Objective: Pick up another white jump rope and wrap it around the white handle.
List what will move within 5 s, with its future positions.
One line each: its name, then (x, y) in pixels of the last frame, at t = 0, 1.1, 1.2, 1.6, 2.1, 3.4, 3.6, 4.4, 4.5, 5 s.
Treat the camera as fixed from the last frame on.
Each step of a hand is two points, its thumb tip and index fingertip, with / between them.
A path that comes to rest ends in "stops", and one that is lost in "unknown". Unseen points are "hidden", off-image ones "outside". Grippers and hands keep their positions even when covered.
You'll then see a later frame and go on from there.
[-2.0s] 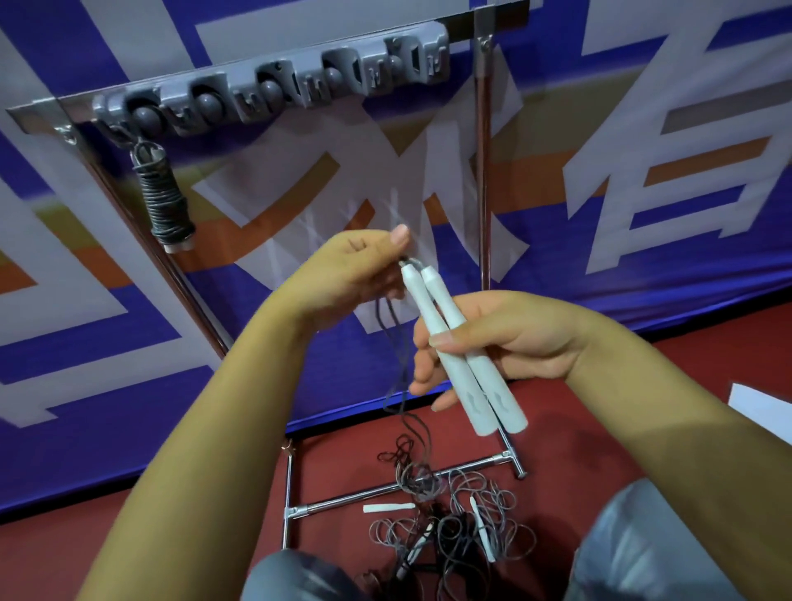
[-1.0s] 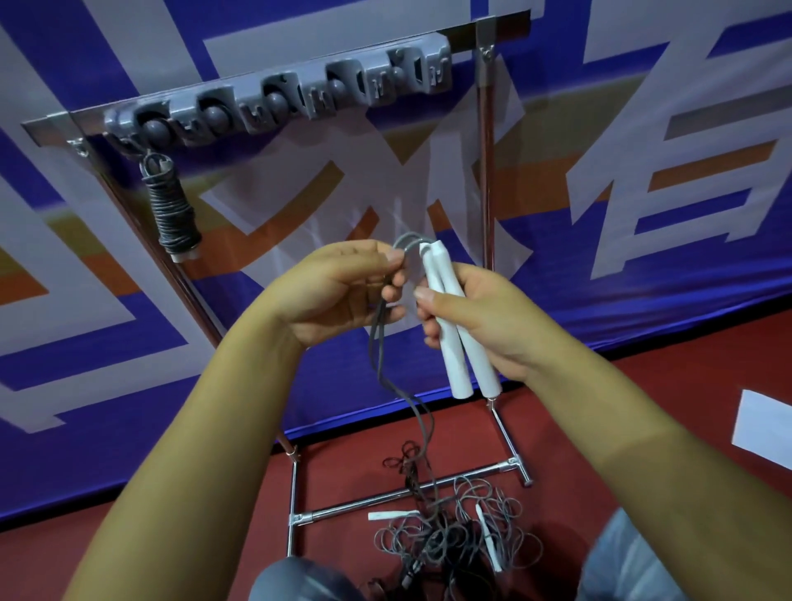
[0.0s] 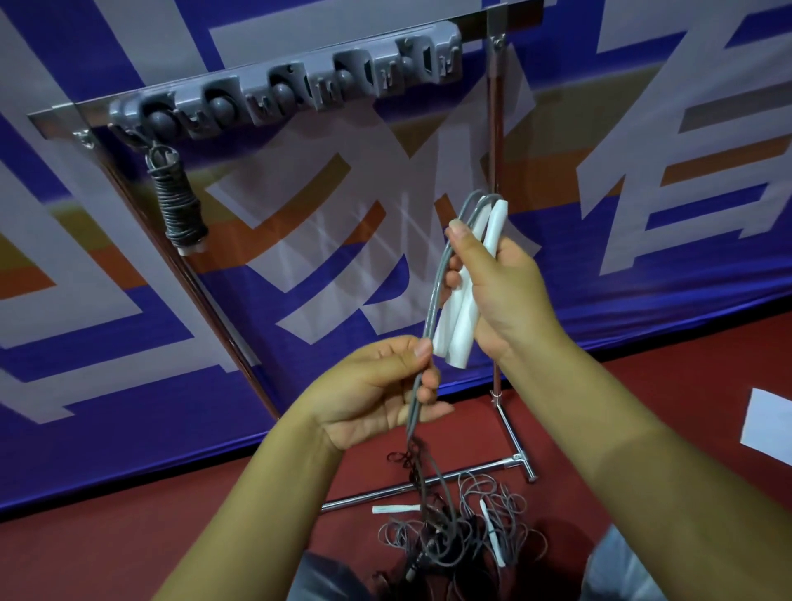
gray jump rope with white handles: (469, 285) (463, 290) (465, 293) (471, 283) (462, 284) (432, 371) (445, 372) (446, 370) (450, 367) (457, 384)
left hand: (447, 358)/(430, 368) (419, 377)/(424, 377) (402, 360)/(404, 362) (408, 349)/(421, 360) unknown
right hand: (449, 223)/(450, 240) (440, 227)/(441, 237) (439, 232)/(441, 240) (449, 233)/(451, 241) (447, 230)/(447, 246) (437, 380)/(419, 374) (456, 388)/(453, 383) (455, 409)/(428, 381) (449, 408)/(425, 366) (453, 392)/(414, 366)

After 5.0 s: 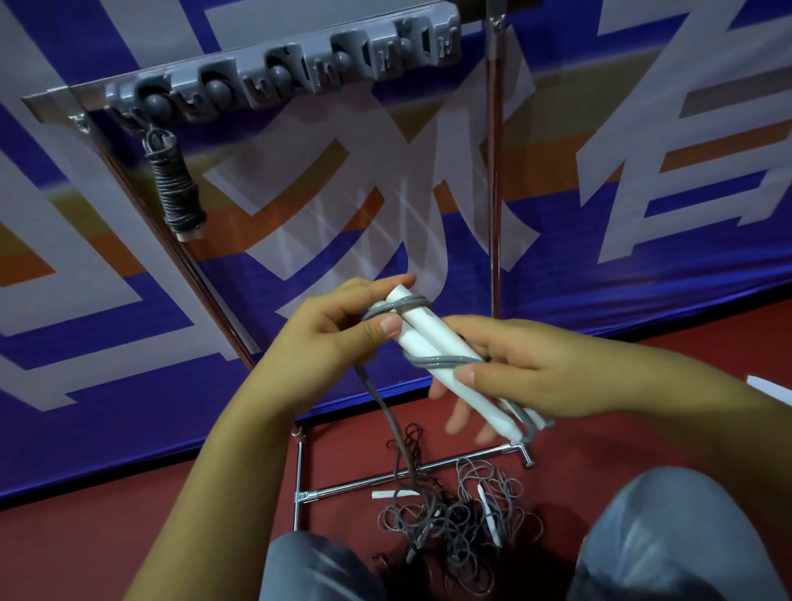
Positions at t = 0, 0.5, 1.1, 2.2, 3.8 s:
gray jump rope with white handles: (454, 362) (449, 362) (448, 358) (459, 347) (459, 449)
left hand: (400, 321)/(418, 283) (402, 292)/(391, 302) (417, 310)/(419, 341) (402, 296)/(413, 337) (421, 400)/(411, 397)
right hand: (450, 369)/(412, 344) (443, 366)/(418, 340) (438, 363)/(418, 325) (464, 358)/(431, 338) (471, 462)/(450, 463)

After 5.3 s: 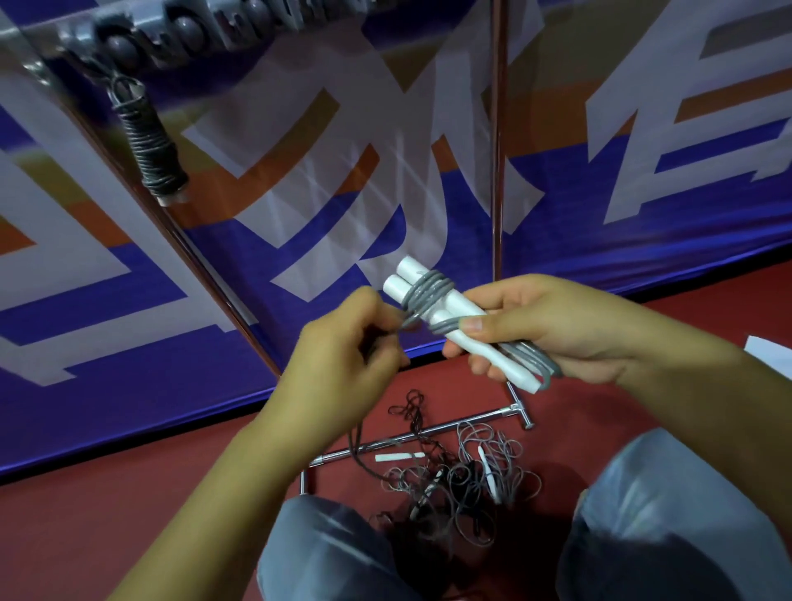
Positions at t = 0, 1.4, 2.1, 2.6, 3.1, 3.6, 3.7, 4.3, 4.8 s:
gray jump rope with white handles: (460, 322) (451, 316) (462, 317) (469, 396) (462, 386) (460, 348) (460, 345) (480, 290) (479, 305)
left hand: (387, 336)/(394, 335) (410, 314)/(412, 302) (408, 362)/(412, 345) (438, 357)/(414, 359) (450, 379)/(422, 362) (433, 337)/(427, 329) (436, 335)/(426, 326) (455, 291)/(476, 305) (444, 343)/(438, 341)
right hand: (457, 331)/(435, 336) (452, 327)/(435, 281) (499, 334)/(436, 277) (488, 399)/(422, 368) (463, 396)/(415, 362) (456, 360)/(428, 300) (457, 356)/(433, 296) (479, 305)/(451, 245) (479, 316)/(465, 275)

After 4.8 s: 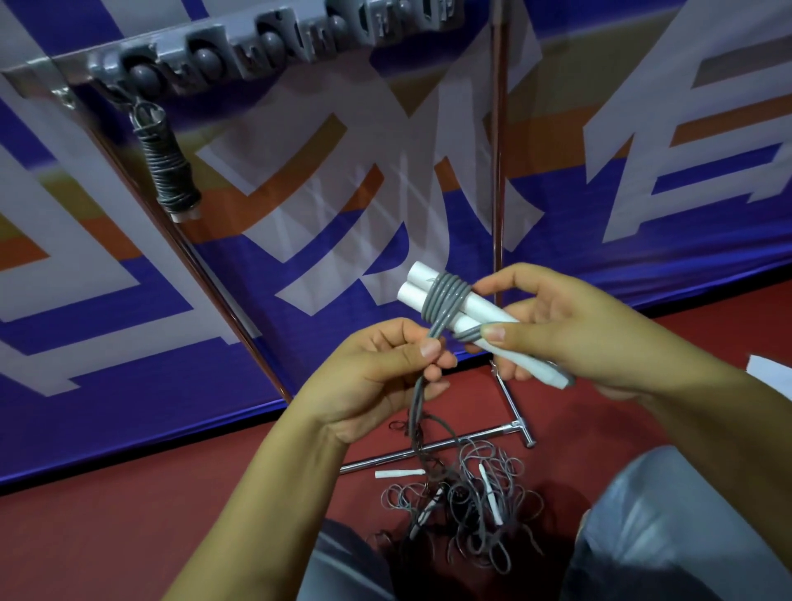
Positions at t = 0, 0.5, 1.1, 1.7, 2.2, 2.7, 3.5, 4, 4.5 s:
gray jump rope with white handles: (478, 322) (487, 315) (481, 369) (478, 407) (469, 390) (467, 357) (461, 323) (470, 318) (474, 325)
left hand: (444, 359)/(438, 357) (441, 367)/(429, 351) (431, 368)/(440, 358) (437, 341)/(432, 341) (437, 358)/(418, 352) (446, 343)/(427, 342) (436, 352)/(424, 351) (434, 322)/(472, 351) (448, 374)/(456, 365)
right hand: (478, 334)/(465, 293) (489, 326)/(474, 298) (505, 389)/(467, 352) (482, 423)/(457, 394) (462, 397)/(449, 378) (454, 364)/(451, 325) (458, 333)/(448, 288) (469, 328)/(454, 283) (487, 338)/(452, 293)

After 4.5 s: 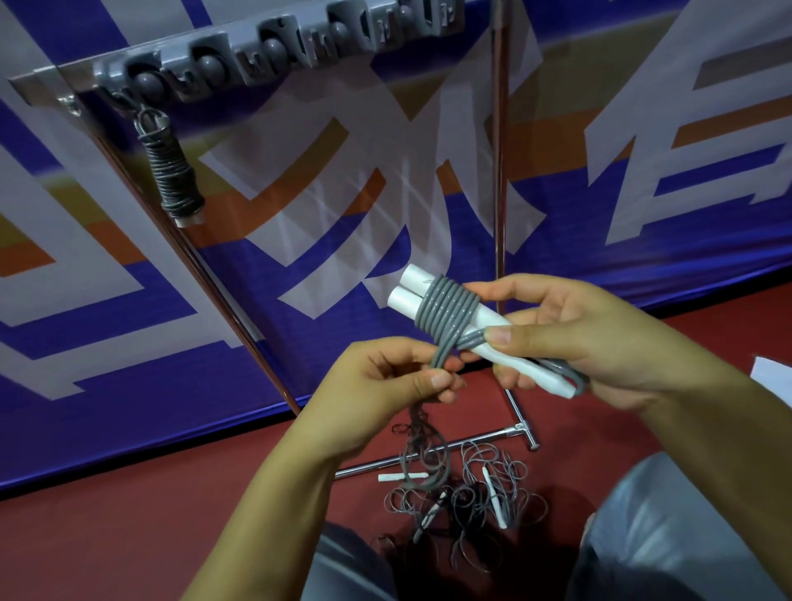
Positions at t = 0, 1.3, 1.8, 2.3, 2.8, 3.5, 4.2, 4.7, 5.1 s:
gray jump rope with white handles: (476, 330) (467, 400) (467, 373) (463, 362) (467, 340) (469, 333) (472, 332) (480, 341) (494, 390)
left hand: (451, 378)/(459, 369) (431, 354)/(436, 351) (471, 363)/(438, 341) (460, 348)/(436, 347) (458, 346)/(436, 356) (448, 348)/(466, 359) (451, 399)/(454, 386) (468, 412)/(444, 405) (459, 406)/(473, 389)
right hand: (489, 342)/(455, 298) (468, 410)/(435, 380) (460, 385)/(444, 362) (460, 378)/(453, 331) (466, 357)/(462, 319) (471, 351)/(471, 311) (484, 344)/(473, 315) (516, 362)/(480, 331) (521, 389)/(482, 363)

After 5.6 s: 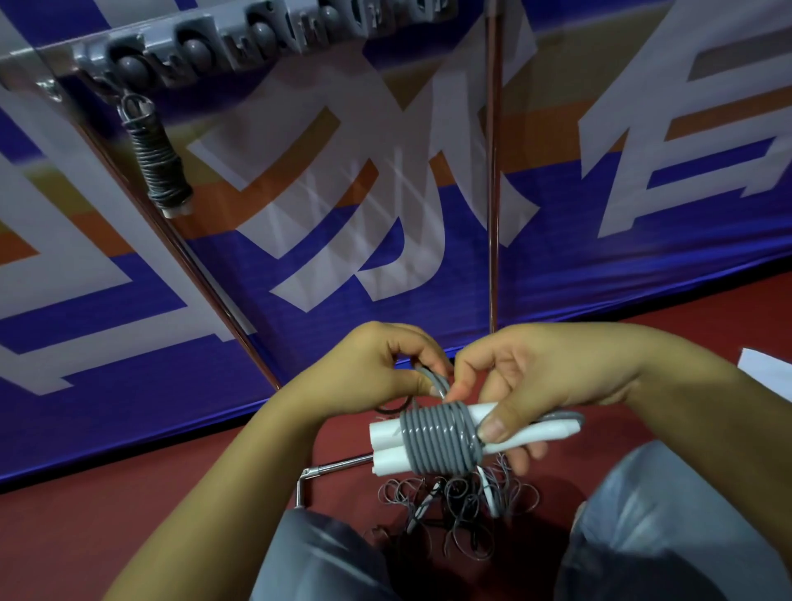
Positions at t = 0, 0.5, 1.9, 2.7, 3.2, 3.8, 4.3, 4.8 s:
gray jump rope with white handles: (465, 436) (455, 422) (446, 357) (458, 329) (460, 325) (457, 312) (454, 309) (449, 367)
left hand: (440, 387)/(450, 376) (430, 398)/(426, 392) (440, 362)/(421, 385) (426, 331)/(400, 381) (428, 373)/(444, 370) (424, 363)/(421, 358) (448, 387)/(457, 361) (435, 370)/(412, 379)
right hand: (481, 441)/(452, 409) (456, 429)/(450, 405) (436, 370)/(438, 338) (454, 341)/(459, 321) (468, 333)/(455, 324) (464, 314)/(453, 306) (473, 313)/(451, 305) (483, 364)/(448, 352)

